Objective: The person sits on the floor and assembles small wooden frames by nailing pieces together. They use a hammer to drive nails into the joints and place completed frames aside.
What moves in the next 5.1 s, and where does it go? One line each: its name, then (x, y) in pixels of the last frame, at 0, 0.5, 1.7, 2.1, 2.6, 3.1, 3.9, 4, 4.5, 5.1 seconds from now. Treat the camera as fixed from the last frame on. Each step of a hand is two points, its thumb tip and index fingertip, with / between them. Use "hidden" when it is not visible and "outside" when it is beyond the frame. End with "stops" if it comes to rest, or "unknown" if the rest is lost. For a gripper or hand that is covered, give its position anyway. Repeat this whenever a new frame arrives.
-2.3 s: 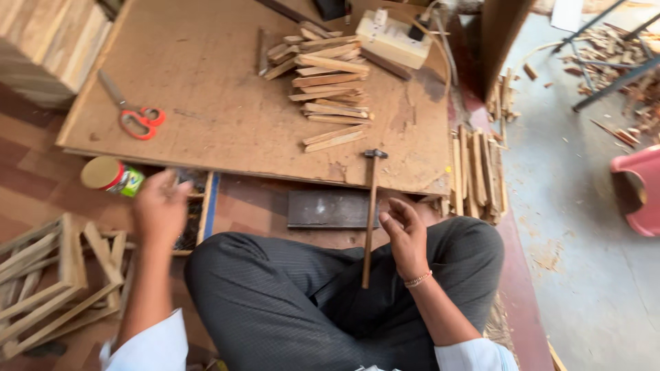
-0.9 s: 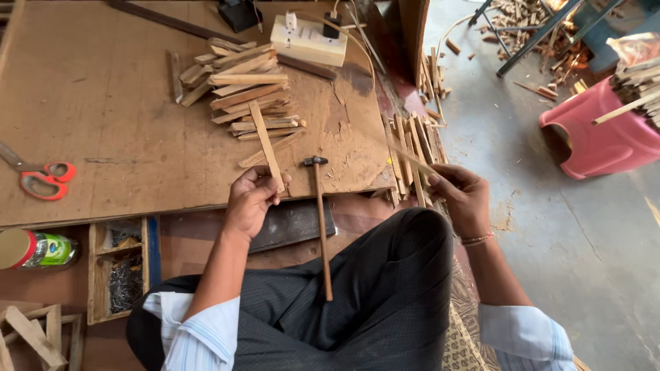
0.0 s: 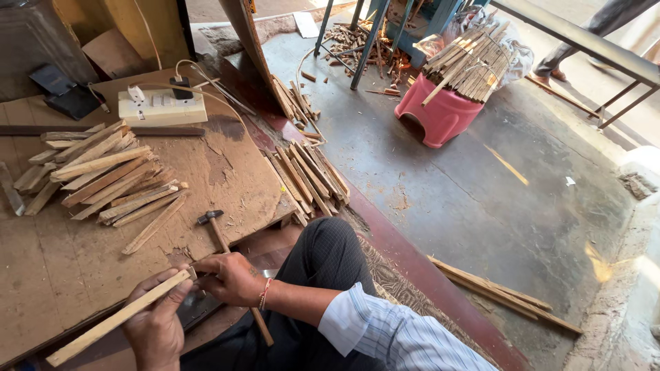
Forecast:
small hammer with wooden handle: (233, 270) (233, 270) (233, 270) (233, 270) (233, 270) (248, 233) (249, 246) (276, 226) (262, 244) (250, 275)
short wooden strip: (120, 318) (126, 314) (145, 297) (143, 297) (142, 298) (146, 293) (150, 290) (151, 290) (152, 290) (107, 306)
long wooden strip: (196, 276) hidden (210, 263) (210, 263) (203, 256) hidden hidden hidden hidden (197, 285)
left hand: (182, 282)/(173, 273) (188, 281)/(181, 267) (193, 273)/(184, 261) (192, 272)/(184, 261) (183, 270)/(177, 265) (179, 261)/(170, 263) (179, 258)/(171, 261) (178, 259)/(170, 261) (179, 257)/(171, 257) (144, 265)/(141, 257)
right hand: (197, 286)/(190, 271) (207, 288)/(198, 276) (199, 273)/(194, 268) (197, 274)/(192, 268) (208, 266)/(210, 244) (269, 268)/(263, 258) (287, 265)/(278, 248) (289, 260)/(280, 243) (284, 269)/(278, 253) (245, 289)/(244, 285)

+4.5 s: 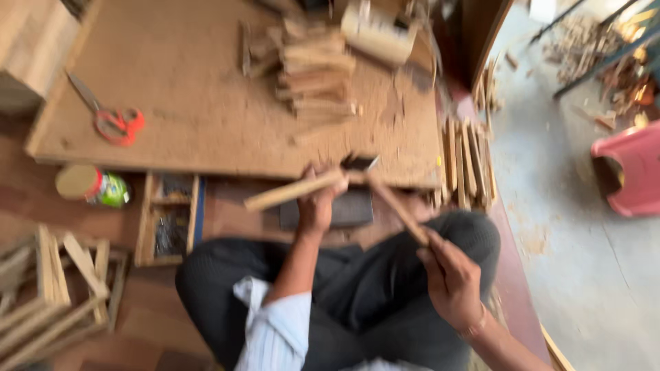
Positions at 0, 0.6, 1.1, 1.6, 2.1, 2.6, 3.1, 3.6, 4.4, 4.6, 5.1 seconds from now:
small hammer with wooden handle: (398, 210) (364, 226) (350, 228) stops
short wooden strip: (294, 191) (261, 182) (342, 110) (384, 89) stops
long wooden strip: hidden (327, 209) (380, 161) (409, 124) (410, 132) stops
short wooden strip: hidden hidden hidden hidden (320, 104) (321, 145) (315, 142) (307, 153) (285, 184) stops
long wooden strip: hidden hidden hidden hidden hidden hidden (481, 152) (475, 153) (339, 199) (337, 184) (335, 179)
left hand: (341, 181)/(335, 178) (318, 173)/(317, 165) (340, 166)/(339, 164) (313, 109)/(319, 92) (322, 123)/(320, 121) (327, 161)/(324, 157) (334, 164)/(333, 160) (340, 172)/(337, 165) (332, 191)/(327, 177) (327, 189)/(322, 176) (330, 189)/(329, 175)
right hand: (419, 249)/(421, 231) (369, 240)/(366, 235) (376, 206)/(381, 205) (412, 152)/(422, 145) (464, 188)/(467, 184) (465, 178)/(469, 174) (476, 168)/(475, 168) (461, 185)/(461, 188) (352, 193)/(351, 178) (329, 196)/(333, 180) (331, 191)/(336, 188)

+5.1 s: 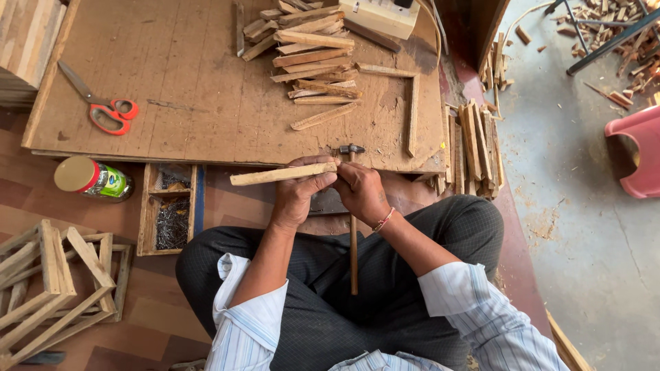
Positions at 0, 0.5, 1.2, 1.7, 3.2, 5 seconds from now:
small hammer with wooden handle: (353, 221) (353, 221) (353, 221) (414, 186) (373, 183) (385, 187)
short wooden strip: (284, 173) (286, 175) (290, 175) (291, 167) (265, 170) hidden
left hand: (331, 178)/(331, 163) (333, 180)/(333, 165) (336, 174)/(333, 164) (340, 165)/(332, 159) (326, 165)/(316, 158) unknown
right hand: (333, 179)/(338, 176) (334, 182)/(334, 175) (343, 186)/(355, 171) (419, 228)/(422, 209) (378, 220)/(373, 220) (328, 193)/(327, 185)

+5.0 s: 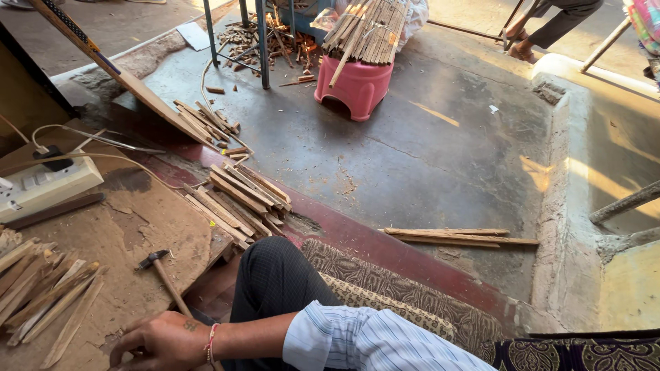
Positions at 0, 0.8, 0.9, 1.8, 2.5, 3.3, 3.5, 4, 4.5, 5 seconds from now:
small hammer with wooden handle: (177, 299) (177, 299) (177, 299) (177, 299) (177, 299) (189, 290) (190, 301) (182, 300) (193, 283) (185, 291)
right hand: outside/(115, 367) (154, 350)/(157, 338) (155, 348)/(156, 339) (149, 342)/(142, 337) (159, 327)/(160, 301) (242, 311)/(227, 293) (244, 310)/(231, 295) (240, 307)/(227, 293) (235, 307)/(219, 295) (230, 307)/(223, 294)

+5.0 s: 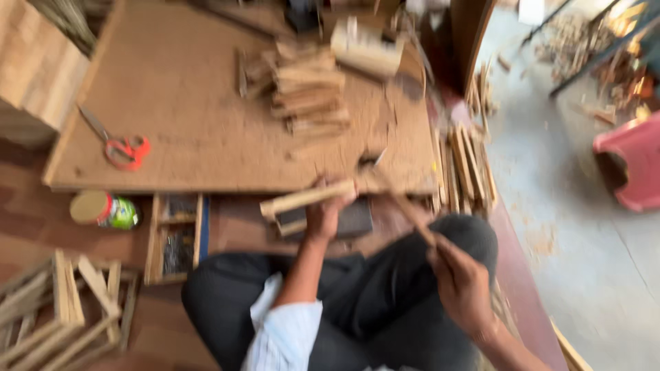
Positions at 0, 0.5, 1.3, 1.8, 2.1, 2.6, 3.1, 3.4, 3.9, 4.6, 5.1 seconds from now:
small hammer with wooden handle: (406, 206) (391, 202) (388, 204) (388, 204) (388, 204) (388, 204) (388, 204) (388, 206) (389, 212) (402, 212) (388, 216)
short wooden strip: (307, 197) (286, 174) (300, 213) (310, 239) hidden hidden hidden hidden (282, 238) stops
long wooden strip: (272, 222) (266, 216) (311, 220) (341, 222) hidden hidden hidden hidden hidden hidden hidden
short wooden strip: (294, 227) (304, 216) (320, 199) (300, 184) (295, 202) (296, 202) (297, 204) (300, 205) (295, 207) stops
long wooden strip: hidden (344, 194) (277, 210) (274, 204) (265, 215) (265, 217) (266, 219) (266, 228) (260, 235) stops
left hand: (350, 193)/(348, 184) (357, 189)/(355, 182) (355, 215)/(357, 207) (328, 202)/(333, 191) (339, 213)/(341, 201) (341, 209)/(340, 195) (344, 207)/(342, 196) (346, 202)/(340, 199) (340, 196)/(334, 196) stops
right hand: (429, 251)/(431, 236) (380, 219)/(384, 210) (360, 219)/(365, 201) (337, 224)/(343, 221) (338, 217)/(345, 217) (338, 210)/(342, 208) (340, 213)/(341, 203) (381, 199)/(387, 201) (423, 258)/(422, 236) (429, 254)/(426, 231) (420, 256)/(418, 236)

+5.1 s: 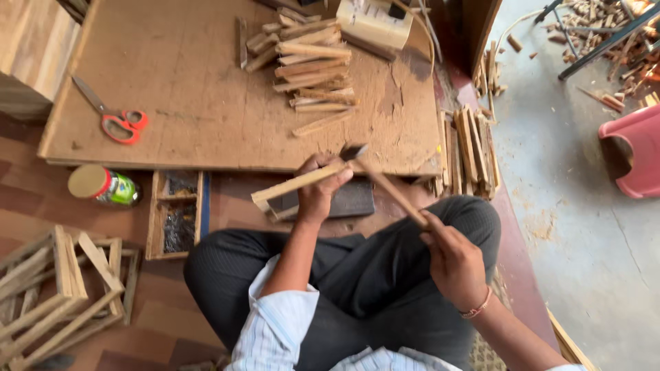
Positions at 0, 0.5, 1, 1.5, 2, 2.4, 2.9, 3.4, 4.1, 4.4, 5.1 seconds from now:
small hammer with wooden handle: (394, 194) (389, 190) (385, 183) (361, 195) stops
short wooden strip: (299, 181) (285, 157) hidden hidden hidden hidden hidden hidden hidden hidden hidden
long wooden strip: (264, 208) (263, 184) (14, 207) hidden hidden hidden hidden hidden hidden hidden hidden
short wooden strip: (324, 123) (324, 123) (324, 123) (324, 123) (335, 121) (336, 135) (341, 143) (353, 152) (304, 159) (306, 157) (282, 170)
long wooden strip: hidden hidden hidden hidden hidden hidden (459, 142) (467, 126) (444, 146) (446, 138) (360, 170)
left hand: (346, 169)/(338, 168) (336, 155)/(340, 165) (168, 222)/(153, 229) (192, 193)/(175, 183) (312, 140)/(313, 123) (319, 146)/(316, 139) (328, 157)/(325, 152) (341, 169)/(348, 167) (338, 177)/(335, 171) (339, 174)/(335, 165) (331, 174)/(325, 163)
right hand: (425, 233)/(424, 214) (390, 211)/(386, 209) (379, 203)/(375, 201) (374, 205)/(377, 191) (480, 166)/(487, 163) (478, 165)/(481, 169) (446, 158)/(453, 163) (485, 146)/(485, 146) (448, 165)/(453, 166) (441, 162)/(447, 166) (402, 151)/(399, 144)

